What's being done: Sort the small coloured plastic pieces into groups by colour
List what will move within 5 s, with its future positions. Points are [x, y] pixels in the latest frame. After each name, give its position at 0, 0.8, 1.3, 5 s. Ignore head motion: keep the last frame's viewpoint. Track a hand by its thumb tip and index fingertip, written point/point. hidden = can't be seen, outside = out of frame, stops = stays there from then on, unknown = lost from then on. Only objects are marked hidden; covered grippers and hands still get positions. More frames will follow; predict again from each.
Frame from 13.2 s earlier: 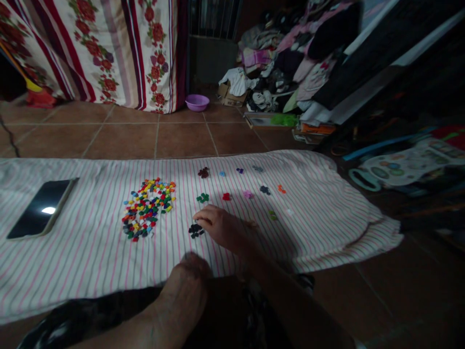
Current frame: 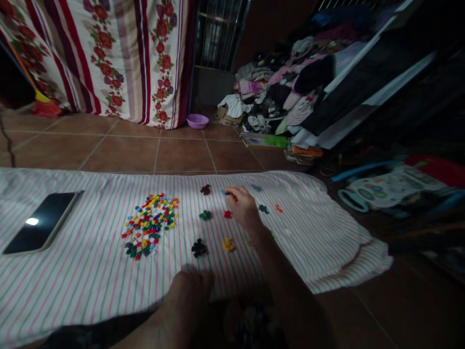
small dark plastic piece: [227, 193] [255, 195] [199, 241] hidden
right hand: [230, 197]/[222, 192] [258, 199]/[253, 194] [205, 240]/[201, 245] [150, 234]/[141, 235]

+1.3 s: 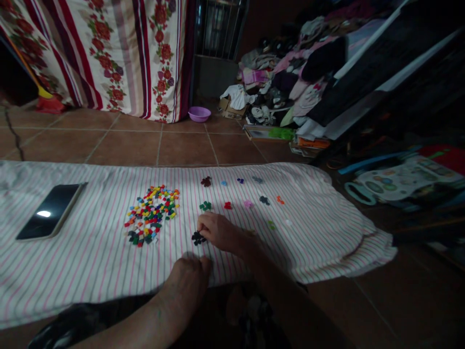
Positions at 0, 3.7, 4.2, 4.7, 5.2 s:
small black plastic piece: hidden [144, 221] [186, 210] [197, 226] hidden
right hand: [205, 230]/[202, 234] [152, 223]/[143, 224] [190, 213]/[184, 213] [203, 224]/[197, 228] [201, 224]/[191, 227]

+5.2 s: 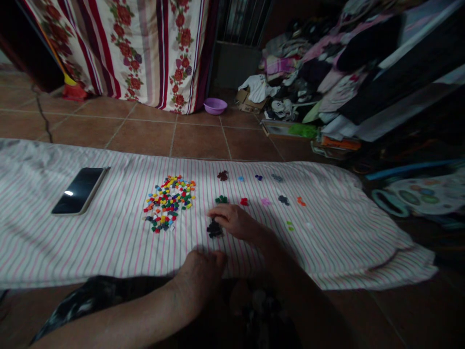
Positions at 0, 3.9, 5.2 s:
right hand: [217, 218]/[206, 219] [182, 215]/[179, 218] [299, 203]/[289, 197]

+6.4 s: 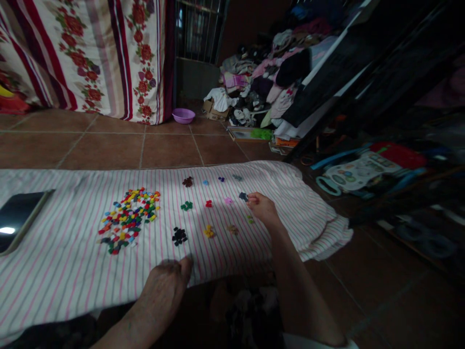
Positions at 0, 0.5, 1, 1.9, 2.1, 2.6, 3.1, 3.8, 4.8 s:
small orange plastic piece: hidden hidden hidden hidden hidden hidden hidden [216, 187] [249, 198]
left hand: [174, 277]/[185, 272] [175, 278]/[185, 275] [176, 284]/[185, 276] [181, 290]/[194, 272] [180, 286]/[194, 267] [180, 286]/[194, 273] [181, 288]/[194, 275] [178, 291]/[187, 288] [178, 286]/[189, 280]
right hand: [250, 203]/[246, 198] [250, 198]/[245, 195] [178, 206]/[170, 206] [120, 240]/[123, 240] [120, 238]/[122, 243] [121, 238]/[120, 244] [123, 239]/[118, 241] [214, 189]/[211, 186] [251, 199]/[246, 195]

